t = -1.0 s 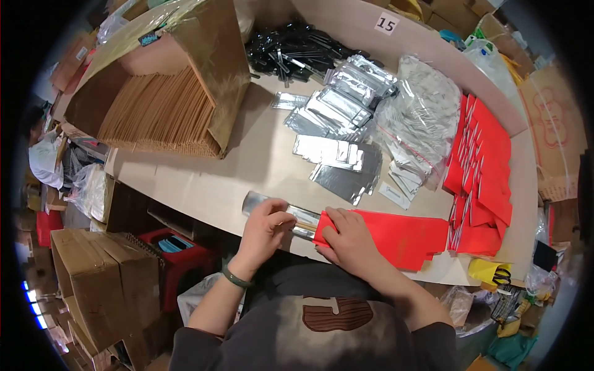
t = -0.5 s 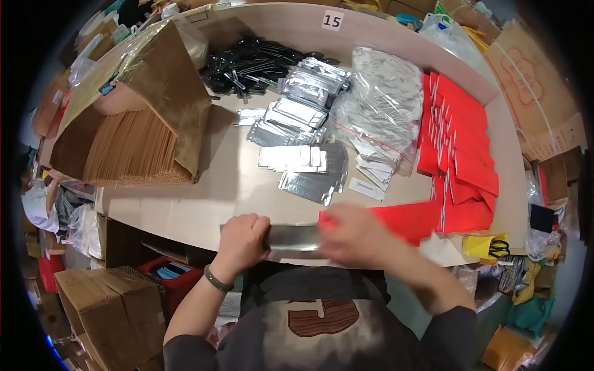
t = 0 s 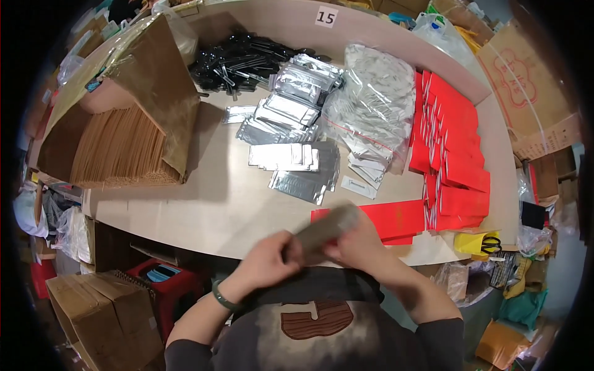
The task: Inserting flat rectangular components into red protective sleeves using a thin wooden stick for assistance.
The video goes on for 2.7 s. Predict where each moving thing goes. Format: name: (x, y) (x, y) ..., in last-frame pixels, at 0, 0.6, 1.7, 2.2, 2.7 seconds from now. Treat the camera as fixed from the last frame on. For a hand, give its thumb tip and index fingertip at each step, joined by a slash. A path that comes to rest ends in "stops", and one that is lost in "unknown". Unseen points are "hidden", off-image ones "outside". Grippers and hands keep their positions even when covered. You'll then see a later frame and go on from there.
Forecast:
curved shiny metal guide: (320, 234) (272, 227) (260, 231) stops
red sleeve: (379, 220) (373, 220) (358, 227) stops
left hand: (296, 268)/(293, 245) (254, 253)/(251, 223) (170, 175)/(161, 159) (163, 164)/(158, 159) (180, 235)/(181, 231)
right hand: (318, 242)/(328, 229) (309, 227)/(328, 231) (357, 192)/(363, 187) (284, 173)/(284, 165) (281, 165)/(280, 161)

